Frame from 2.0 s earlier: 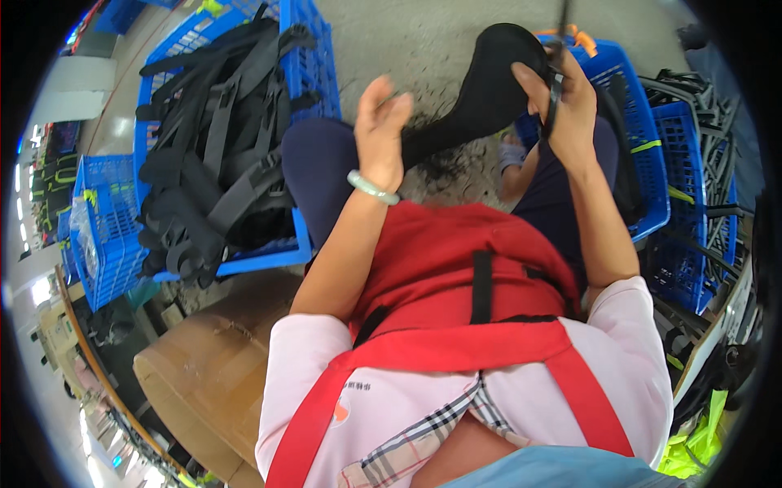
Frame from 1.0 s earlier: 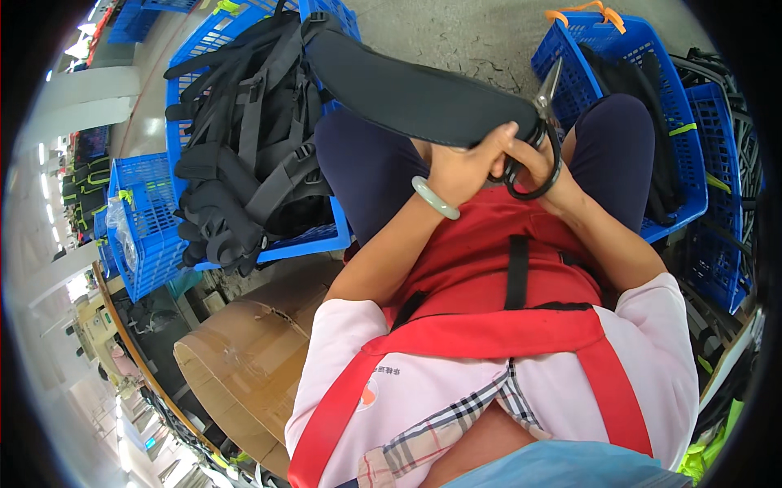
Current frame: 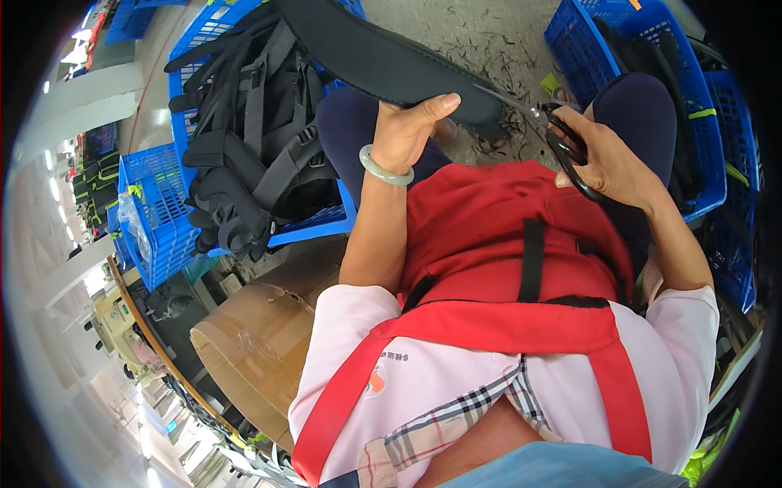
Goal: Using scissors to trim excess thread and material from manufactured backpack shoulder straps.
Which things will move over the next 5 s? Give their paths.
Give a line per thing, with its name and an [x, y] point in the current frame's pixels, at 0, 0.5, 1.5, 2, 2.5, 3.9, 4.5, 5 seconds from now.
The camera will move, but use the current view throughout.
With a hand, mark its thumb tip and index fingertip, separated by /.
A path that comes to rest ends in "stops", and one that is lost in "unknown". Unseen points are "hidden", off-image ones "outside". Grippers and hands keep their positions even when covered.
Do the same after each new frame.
black padded shoulder strap: [373, 59] [385, 61] [389, 66] [382, 63] [393, 61] [395, 60] [386, 54] [392, 59]
black-handled scissors: [544, 120] [542, 127] [542, 128] [546, 129] [532, 121] [518, 116] [508, 107] [508, 110]
left hand: [455, 100]/[442, 88] [454, 112]/[447, 90] [457, 108]/[446, 88] [452, 103]/[439, 86] [456, 94]/[442, 75] [448, 90]/[439, 75] [442, 84]/[432, 72] [436, 86]/[430, 71]
right hand: [550, 183]/[554, 128] [550, 194]/[552, 143] [544, 201]/[550, 141] [538, 167]/[557, 153] [529, 168]/[547, 138] [513, 157]/[533, 129] [515, 136]/[517, 113] [511, 156]/[521, 111]

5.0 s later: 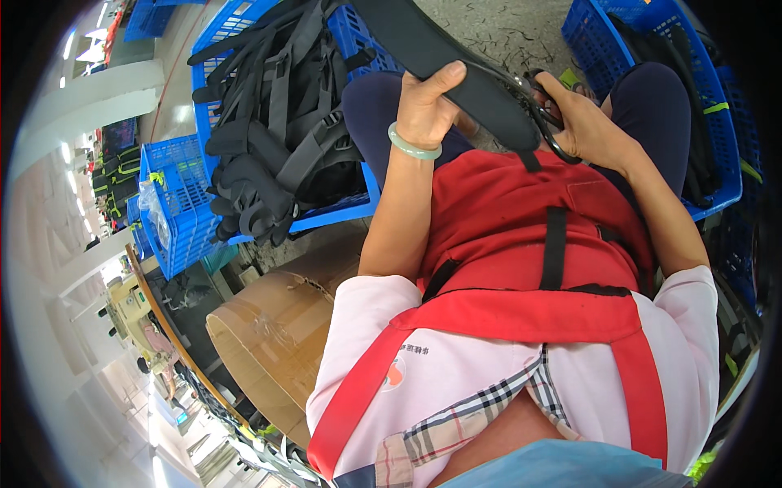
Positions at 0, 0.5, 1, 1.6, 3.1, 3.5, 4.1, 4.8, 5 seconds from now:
black padded shoulder strap: [415, 43] [422, 54] [429, 52] [435, 55] [448, 75] [469, 85] [479, 90] stops
black-handled scissors: [528, 94] [527, 89] [523, 87] [525, 88] [576, 92] [523, 85] stops
left hand: [458, 68]/[452, 54] [439, 59]/[441, 44] [463, 69]/[454, 50] [463, 70]/[457, 51] [437, 51]/[434, 42] [446, 62]/[443, 49] [464, 68]/[454, 54] [459, 61]/[450, 49] [466, 67]/[457, 54]
right hand: [532, 138]/[540, 95] [531, 119]/[538, 99] [529, 114]/[528, 87] [530, 118]/[526, 93] [550, 114]/[556, 102] [527, 128]/[525, 90] [521, 119]/[525, 94] [518, 113]/[528, 94] [516, 112]/[530, 96]

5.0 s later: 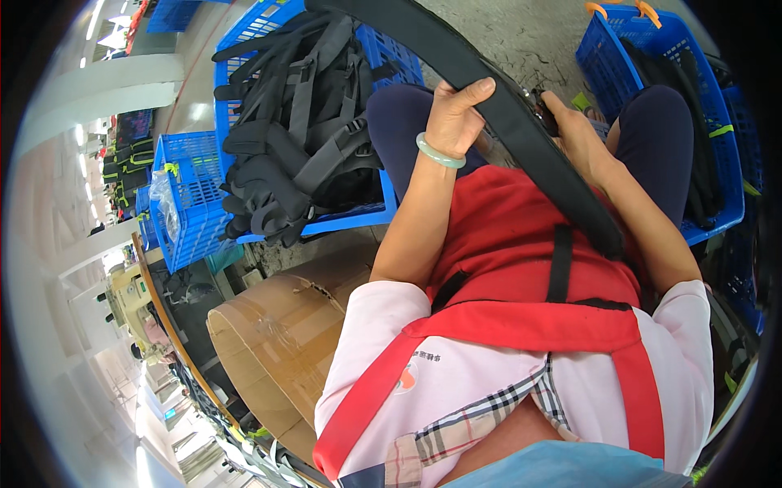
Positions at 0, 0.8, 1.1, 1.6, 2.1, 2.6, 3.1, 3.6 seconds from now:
black padded shoulder strap: [499, 104] [503, 100] [475, 101] [467, 101] [466, 99] [467, 107] [475, 111] [487, 114]
black-handled scissors: [534, 102] [570, 89] [544, 124] [539, 94] [490, 75] [474, 71] [473, 67] [482, 72]
left hand: [488, 85]/[481, 71] [500, 85]/[494, 73] [427, 45]/[430, 33] [425, 49]/[420, 43] [421, 49]/[417, 43] [403, 48]/[396, 41] [410, 50]/[403, 44] [419, 48]/[415, 41]
right hand: [531, 130]/[545, 115] [553, 111]/[553, 112] [545, 154]/[556, 139] [527, 128]/[535, 109] [476, 102]/[499, 87] [465, 95]/[488, 77] [457, 92]/[483, 76] [474, 96]/[488, 92]

